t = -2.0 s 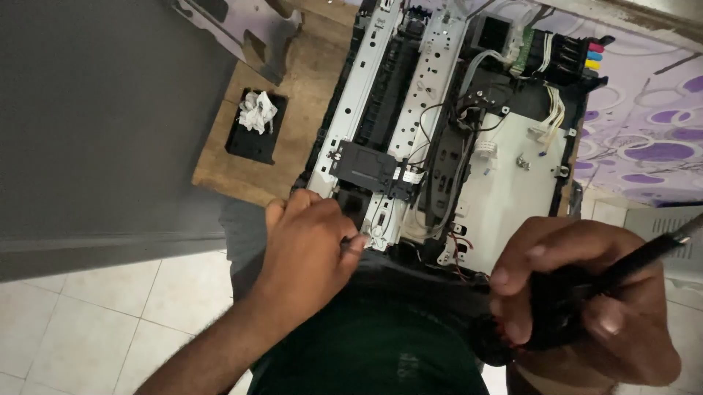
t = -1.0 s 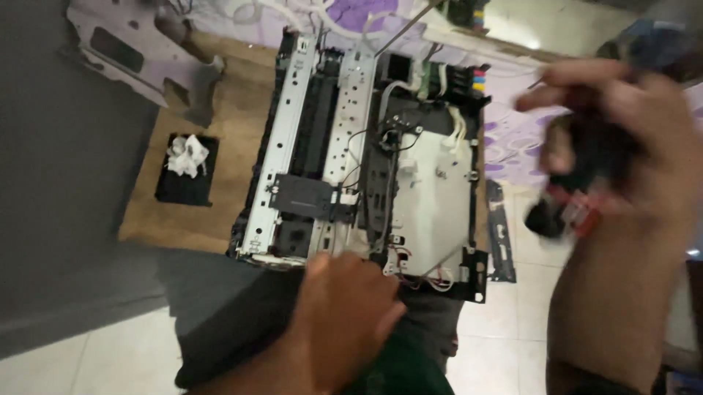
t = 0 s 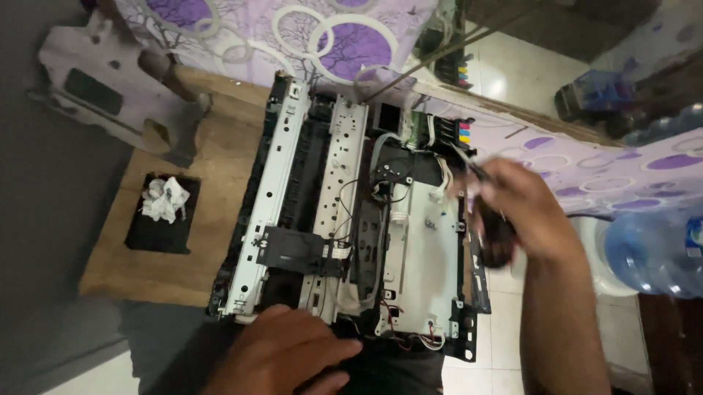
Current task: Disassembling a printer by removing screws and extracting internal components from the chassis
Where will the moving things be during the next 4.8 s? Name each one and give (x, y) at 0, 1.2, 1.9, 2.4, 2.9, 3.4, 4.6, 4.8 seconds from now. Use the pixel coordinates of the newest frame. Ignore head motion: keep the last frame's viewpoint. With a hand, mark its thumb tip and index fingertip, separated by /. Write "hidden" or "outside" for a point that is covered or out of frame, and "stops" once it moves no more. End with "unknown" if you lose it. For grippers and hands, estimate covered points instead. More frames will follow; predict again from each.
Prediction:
black and red multi-bit screwdriver: (492, 219) outside outside outside (446, 294) (398, 252) (374, 193) (394, 261)
left hand: (342, 380)/(351, 348) outside outside outside (252, 318)/(263, 278) (270, 272)/(274, 262) (278, 265)/(285, 259) (281, 264)/(282, 262)
right hand: (482, 192)/(469, 186) outside/(447, 372) outside outside (377, 312)/(373, 294) (335, 293)/(329, 276) (335, 257)/(332, 251) (332, 294)/(328, 280)

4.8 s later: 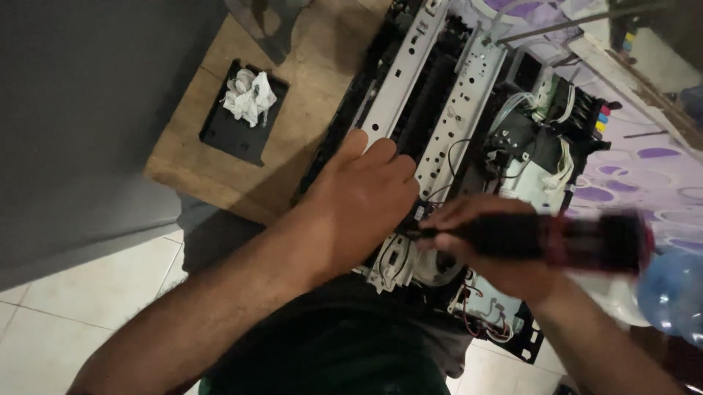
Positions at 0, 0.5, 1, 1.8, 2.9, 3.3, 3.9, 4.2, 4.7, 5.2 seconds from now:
black and red multi-bit screwdriver: (544, 238) (545, 266) (546, 265) (517, 170) (654, 298) (599, 279) (565, 253) (565, 255) (499, 321) outside
black plastic circuit board cover: (416, 219) (416, 219) (416, 219) (416, 219) (416, 219) (416, 219) (416, 219) (416, 219) (423, 215) (443, 223)
left hand: (396, 198)/(399, 197) (384, 206)/(384, 205) (383, 205)/(386, 206) (381, 214)/(388, 209) (388, 215)/(399, 205) (390, 233)/(404, 207) (385, 231)/(406, 208) (390, 230)/(408, 203) (392, 231)/(409, 206) (426, 263)/(478, 198)
right hand: (443, 247)/(448, 233) (440, 262)/(444, 248) (438, 260)/(442, 248) (436, 221)/(431, 215) (530, 266)/(555, 249) (481, 250)/(490, 239) (474, 233)/(481, 223) (466, 234)/(477, 223) (451, 261)/(446, 247) (601, 322)/(631, 318)

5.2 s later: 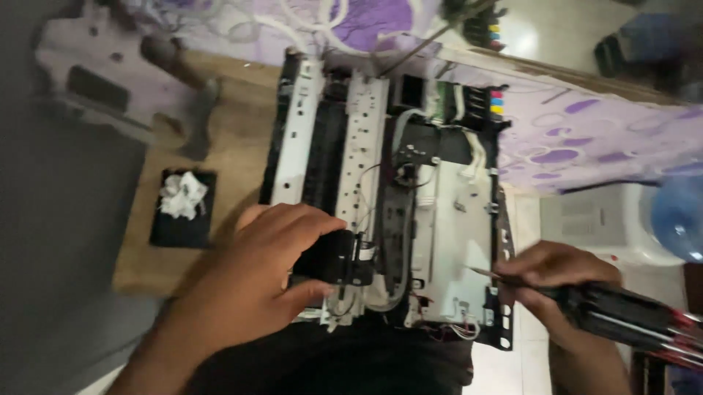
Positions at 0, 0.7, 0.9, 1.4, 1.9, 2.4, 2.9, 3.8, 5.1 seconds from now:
black and red multi-bit screwdriver: (621, 316) outside outside outside hidden hidden hidden (432, 338) (457, 146)
black plastic circuit board cover: (332, 258) (458, 258) (454, 270) stops
left hand: (322, 300)/(342, 229) (431, 270)/(462, 219) outside/(456, 350) outside outside outside outside (270, 298)/(268, 276) (382, 299)/(359, 301)
right hand: (517, 297)/(535, 285) (572, 348)/(592, 338) (499, 383)/(520, 364) outside/(453, 383) outside/(395, 379) outside outside (377, 284)/(352, 280) (417, 236)/(406, 234)

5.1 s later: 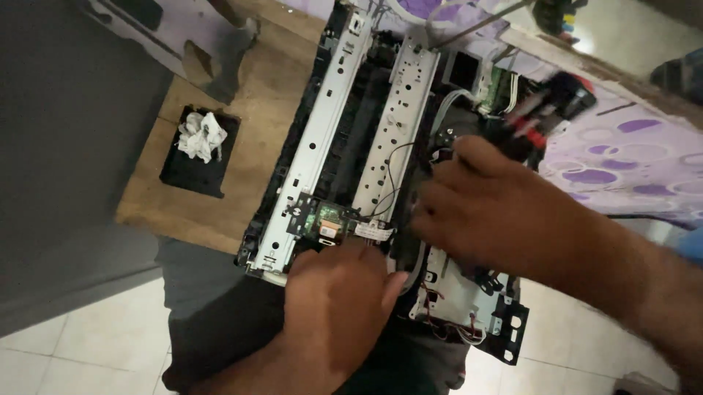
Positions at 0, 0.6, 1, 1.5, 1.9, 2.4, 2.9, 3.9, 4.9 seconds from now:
black and red multi-bit screwdriver: (525, 129) (480, 123) (468, 125) (481, 130) (485, 132) (470, 132) (477, 138) (488, 139) (477, 141)
left hand: (398, 280)/(373, 277) (390, 255)/(381, 262) (393, 255)/(383, 264) (395, 252)/(388, 260) (395, 253)/(389, 256) (392, 252)/(387, 256) (391, 256)/(387, 266) (394, 252)/(387, 258) (401, 265)/(374, 260)
right hand: (453, 222)/(442, 217) (446, 197)/(436, 206) (437, 204)/(432, 209) (453, 195)/(446, 207) (445, 199)/(444, 212) (445, 199)/(437, 210) (439, 202)/(432, 213) (442, 209)/(432, 212) (432, 199)/(420, 212)

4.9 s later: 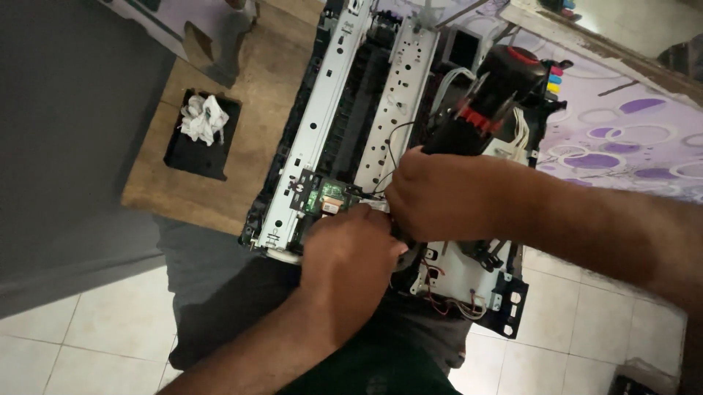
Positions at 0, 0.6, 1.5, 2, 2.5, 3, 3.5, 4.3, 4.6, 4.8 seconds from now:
black and red multi-bit screwdriver: (478, 116) (479, 177) (480, 275) hidden hidden hidden hidden (449, 289) hidden hidden
left hand: (402, 243)/(375, 238) (376, 242)/(372, 242) (373, 244)/(372, 240) (383, 239)/(372, 246) (320, 277)/(314, 262) (302, 246)/(304, 215) (301, 236)/(303, 218) (301, 232)/(303, 221) (312, 231)/(304, 218) (320, 225)/(303, 213)
right hand: (433, 176)/(421, 188) (447, 209)/(450, 201) (402, 224)/(410, 227) (395, 226)/(407, 232) (436, 242)/(456, 278) (458, 309)/(452, 338) (413, 377)/(410, 363) (374, 226)/(341, 229) (369, 218)/(341, 218) (369, 218)/(342, 217)

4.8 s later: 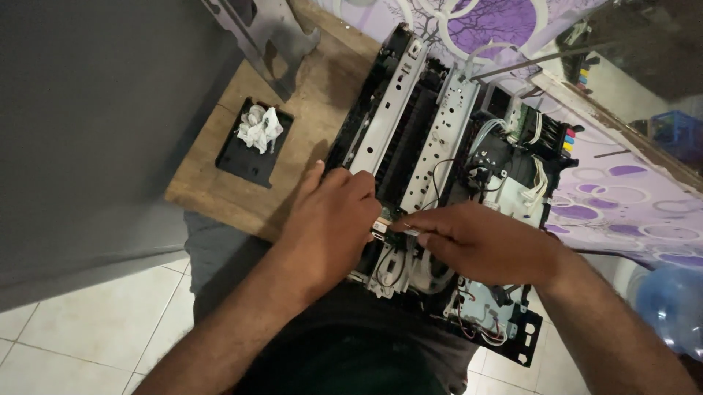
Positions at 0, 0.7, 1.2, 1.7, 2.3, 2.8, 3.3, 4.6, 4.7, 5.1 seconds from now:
black and red multi-bit screwdriver: hidden hidden hidden hidden (556, 211) hidden hidden hidden (512, 379) (487, 353)
left hand: (374, 235)/(362, 221) (367, 234)/(369, 209) (375, 238)/(371, 206) (373, 239)/(371, 218) (381, 238)/(374, 216) (376, 239)/(368, 220) (369, 229)/(372, 221) (475, 351)/(494, 321) (489, 372)/(489, 353) (487, 373)/(500, 301)
right hand: (431, 232)/(398, 230) (426, 220)/(407, 239) (437, 236)/(407, 243) (436, 234)/(401, 235) (426, 236)/(401, 227) (446, 235)/(407, 230) (456, 240)/(402, 232) (649, 321)/(603, 306) (607, 332)/(563, 286) outside/(499, 271)

